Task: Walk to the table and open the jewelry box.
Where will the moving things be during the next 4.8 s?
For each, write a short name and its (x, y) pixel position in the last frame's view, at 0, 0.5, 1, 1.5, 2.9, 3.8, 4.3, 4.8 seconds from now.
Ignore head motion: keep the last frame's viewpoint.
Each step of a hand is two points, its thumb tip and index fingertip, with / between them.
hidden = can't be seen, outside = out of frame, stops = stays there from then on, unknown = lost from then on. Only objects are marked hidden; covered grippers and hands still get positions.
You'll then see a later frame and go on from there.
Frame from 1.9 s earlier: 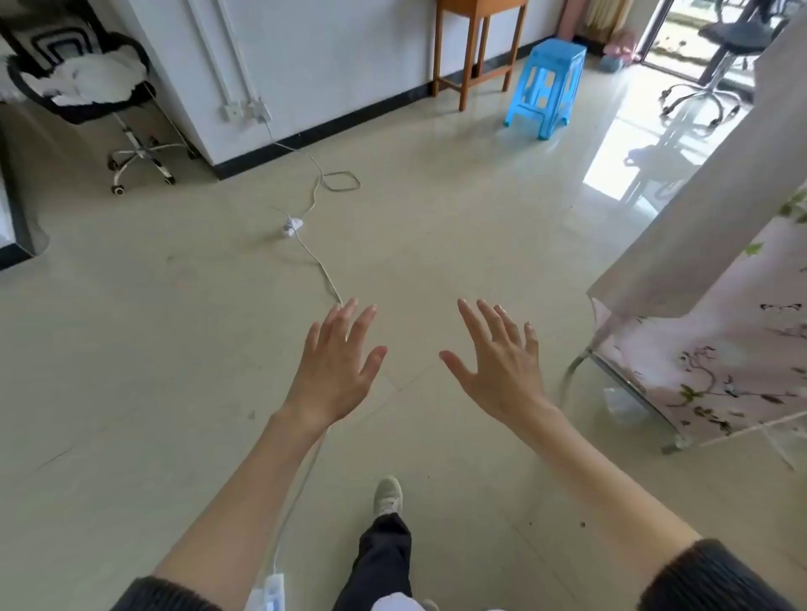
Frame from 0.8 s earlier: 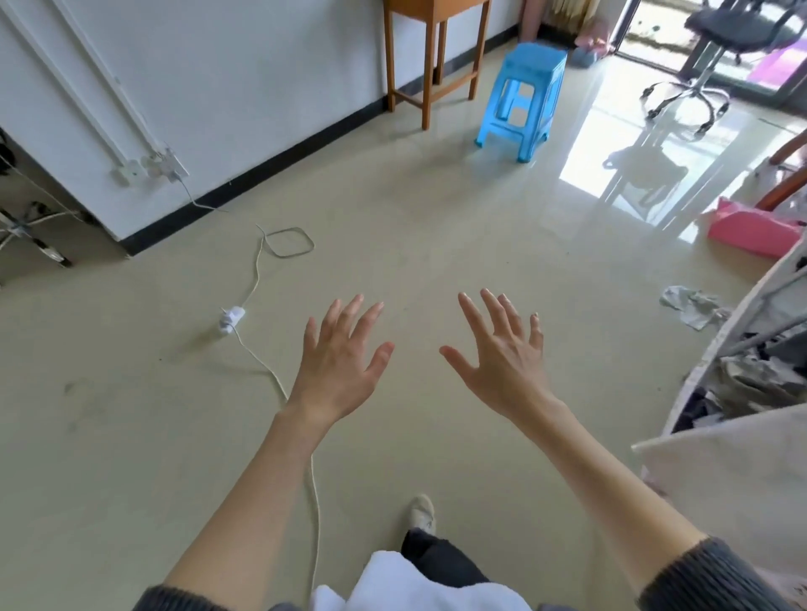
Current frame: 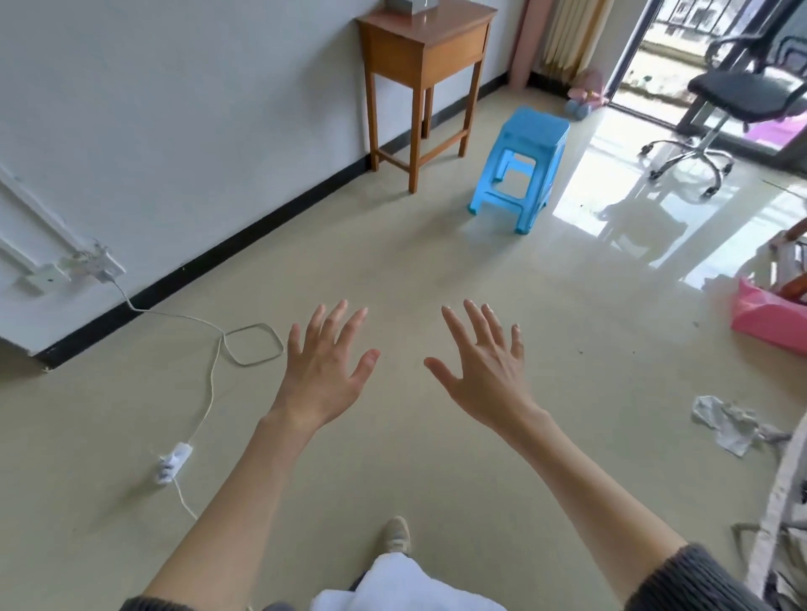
left hand: (374, 343)/(362, 302) (424, 193)/(414, 174) (455, 102)/(449, 83) (446, 40)/(442, 26) outside outside (419, 4)/outside (428, 11)/(415, 5)
right hand: (427, 353)/(446, 300) (461, 198)/(474, 168) (484, 105)/(494, 83) (471, 42)/(479, 28) outside outside outside outside

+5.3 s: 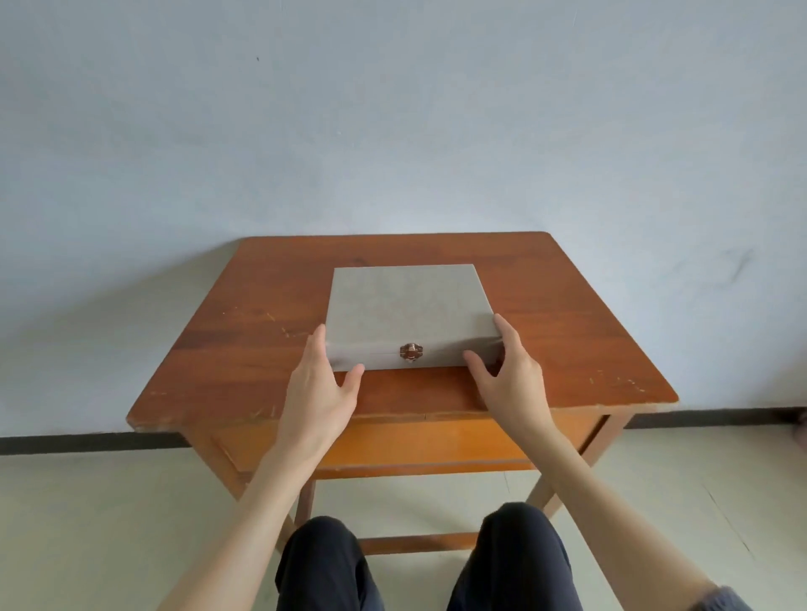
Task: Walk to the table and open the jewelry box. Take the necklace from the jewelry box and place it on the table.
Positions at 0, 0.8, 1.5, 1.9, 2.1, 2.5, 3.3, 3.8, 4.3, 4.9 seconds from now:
gray jewelry box: (410, 316) (411, 315) (407, 316) (411, 315) (410, 295) (407, 280) (408, 284) (424, 260) (433, 245) (427, 240)
left hand: (363, 359)/(324, 314) (406, 370)/(376, 333) (374, 340)/(331, 312) (355, 309)/(332, 280) (335, 246)/(319, 219) (339, 217)/(328, 181) (339, 219)/(331, 188) (366, 198)/(354, 187) (379, 189)/(367, 178) (390, 183)/(381, 182)
right hand: (467, 348)/(494, 310) (464, 344)/(495, 312) (471, 341)/(492, 314) (479, 305)/(495, 271) (480, 245)/(489, 214) (463, 211)/(477, 184) (454, 227)/(475, 203) (480, 221)/(477, 209) (485, 203)/(487, 193) (411, 179)/(407, 179)

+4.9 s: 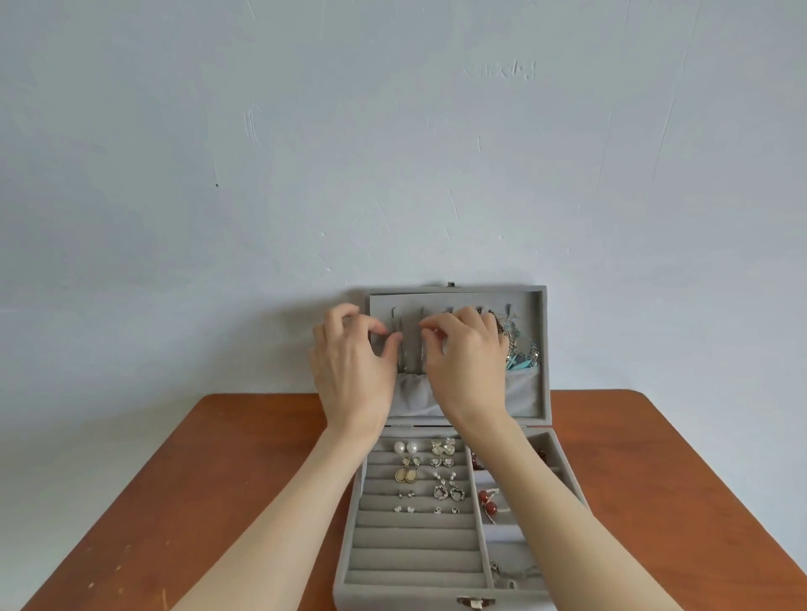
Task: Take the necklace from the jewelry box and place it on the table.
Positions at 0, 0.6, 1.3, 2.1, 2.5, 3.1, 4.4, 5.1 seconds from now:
thin silver necklace with curved pendant: (397, 340) (388, 340) (392, 319) (421, 282) (413, 271) (392, 277) (628, 409) (618, 422)
left hand: (396, 335)/(383, 334) (381, 331)/(385, 324) (384, 312)/(388, 286) (407, 278)/(409, 276) (395, 269)/(404, 266) (359, 270)/(367, 270) (604, 403)/(602, 416) (617, 409)/(606, 414)
right hand: (428, 331)/(422, 328) (406, 329)/(411, 336) (406, 279)/(401, 293) (441, 283)/(433, 293) (425, 275)/(423, 284) (426, 288)/(418, 288) (691, 414)/(695, 418) (668, 420)/(677, 425)

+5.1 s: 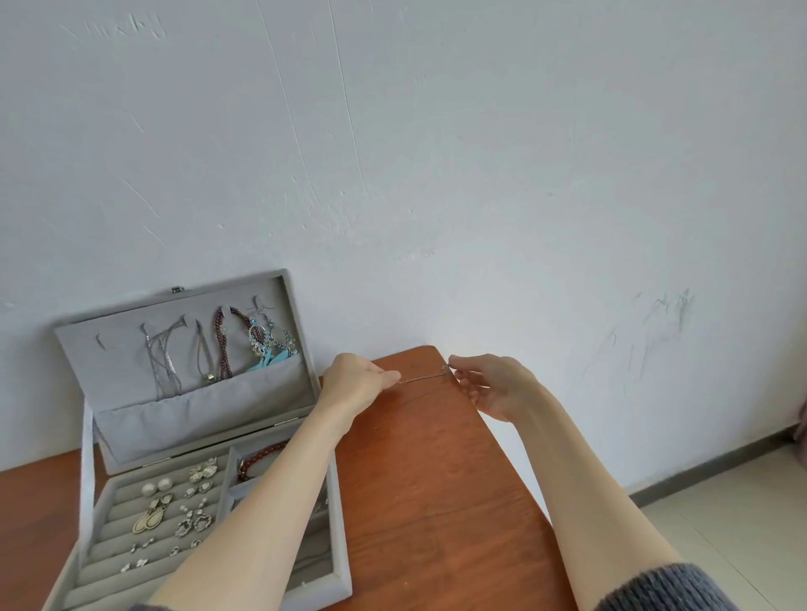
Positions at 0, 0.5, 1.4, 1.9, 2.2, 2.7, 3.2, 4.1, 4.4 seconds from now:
gray jewelry box: (202, 448) (202, 448) (202, 448) (202, 448) (173, 478) (134, 479) stops
thin silver necklace with curved pendant: (424, 377) (414, 377) (405, 379) (396, 380) stops
silver necklace with small round pendant: (154, 364) (154, 364) (154, 364) (154, 364) (154, 364) (154, 364) (154, 364) (79, 382) (44, 379)
left hand: (399, 370)/(394, 377) (382, 371)/(374, 376) (353, 371)/(359, 384) (240, 373)/(260, 362) (88, 467)/(28, 414) (23, 473)/outside (84, 357)/(81, 364) (58, 363)/(55, 368) (36, 307)/(46, 310)
right hand: (444, 367)/(451, 369) (446, 368)/(454, 369) (453, 358)/(450, 365) (347, 375)/(343, 380) (258, 435)/(293, 393) (223, 435)/(261, 390) (151, 354)/(148, 343) (85, 341)/(101, 349) (92, 349)/(98, 376)

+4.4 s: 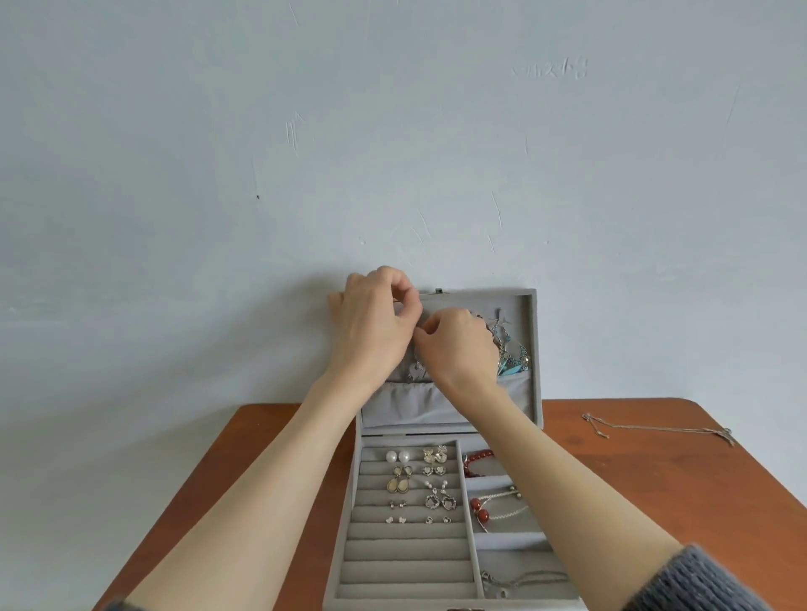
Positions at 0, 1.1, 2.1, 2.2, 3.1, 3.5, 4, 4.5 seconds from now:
silver necklace with small round pendant: (416, 346) (695, 424) (686, 454) (686, 455) stops
brown cord necklace with pale stone pendant: (439, 349) (439, 349) (439, 349) (439, 349) (439, 349) (439, 349) (439, 349) (454, 316)
left hand: (408, 287)/(409, 290) (642, 401)/(625, 420) (610, 437)/(586, 439) (612, 439)/(595, 439) (623, 418)/(615, 427) (496, 378)/(500, 375) (433, 323)/(419, 334) (454, 250)/(454, 262)
right hand: (418, 328)/(421, 352) (762, 433)/(756, 430) (734, 451)/(756, 457) (747, 454)/(767, 460) (743, 420)/(733, 431) (587, 389)/(576, 385) (472, 329)/(462, 319) (458, 311)/(456, 302)

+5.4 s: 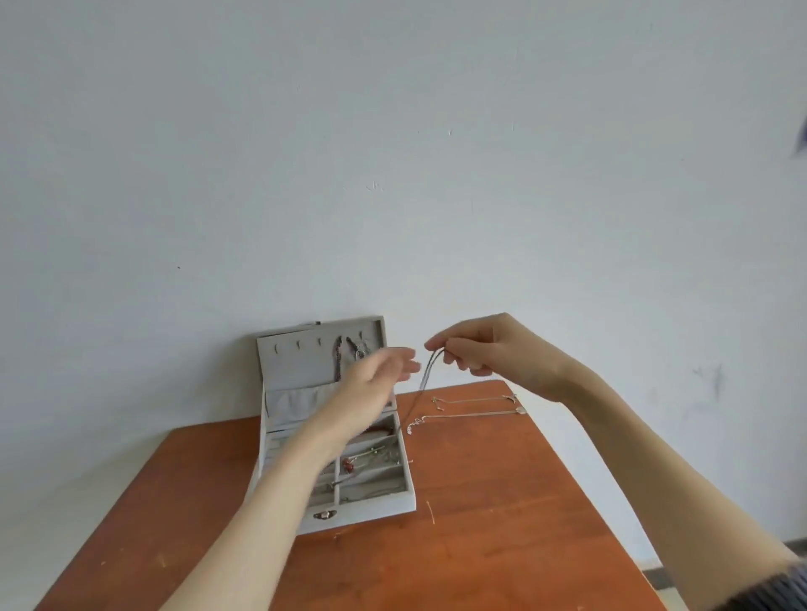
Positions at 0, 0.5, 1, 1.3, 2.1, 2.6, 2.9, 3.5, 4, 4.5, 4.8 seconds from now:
brown cord necklace with pale stone pendant: (426, 374) (496, 406) (472, 422) (472, 429) (472, 427) (449, 423) stops
dark red beaded necklace: (343, 353) (343, 353) (343, 353) (343, 353) (343, 353) (343, 353) (343, 353) (344, 345) (348, 327) (396, 412) (449, 422)
left hand: (402, 352)/(421, 349) (469, 381)/(473, 400) (422, 391)/(424, 398) (437, 394)/(423, 418) (427, 423)/(417, 426) (348, 379)/(351, 381) (319, 356)/(322, 359) (335, 320)/(334, 326) (336, 290)/(336, 288) (373, 393)/(371, 394) (422, 402)/(431, 413)
right hand: (447, 344)/(424, 351) (536, 404)/(535, 405) (514, 404)/(514, 400) (518, 412)/(514, 408) (517, 406)/(520, 410) (446, 379)/(442, 381) (365, 347)/(361, 351) (365, 333)/(358, 329) (359, 325)/(349, 329) (415, 386)/(420, 403) (479, 374)/(483, 396)

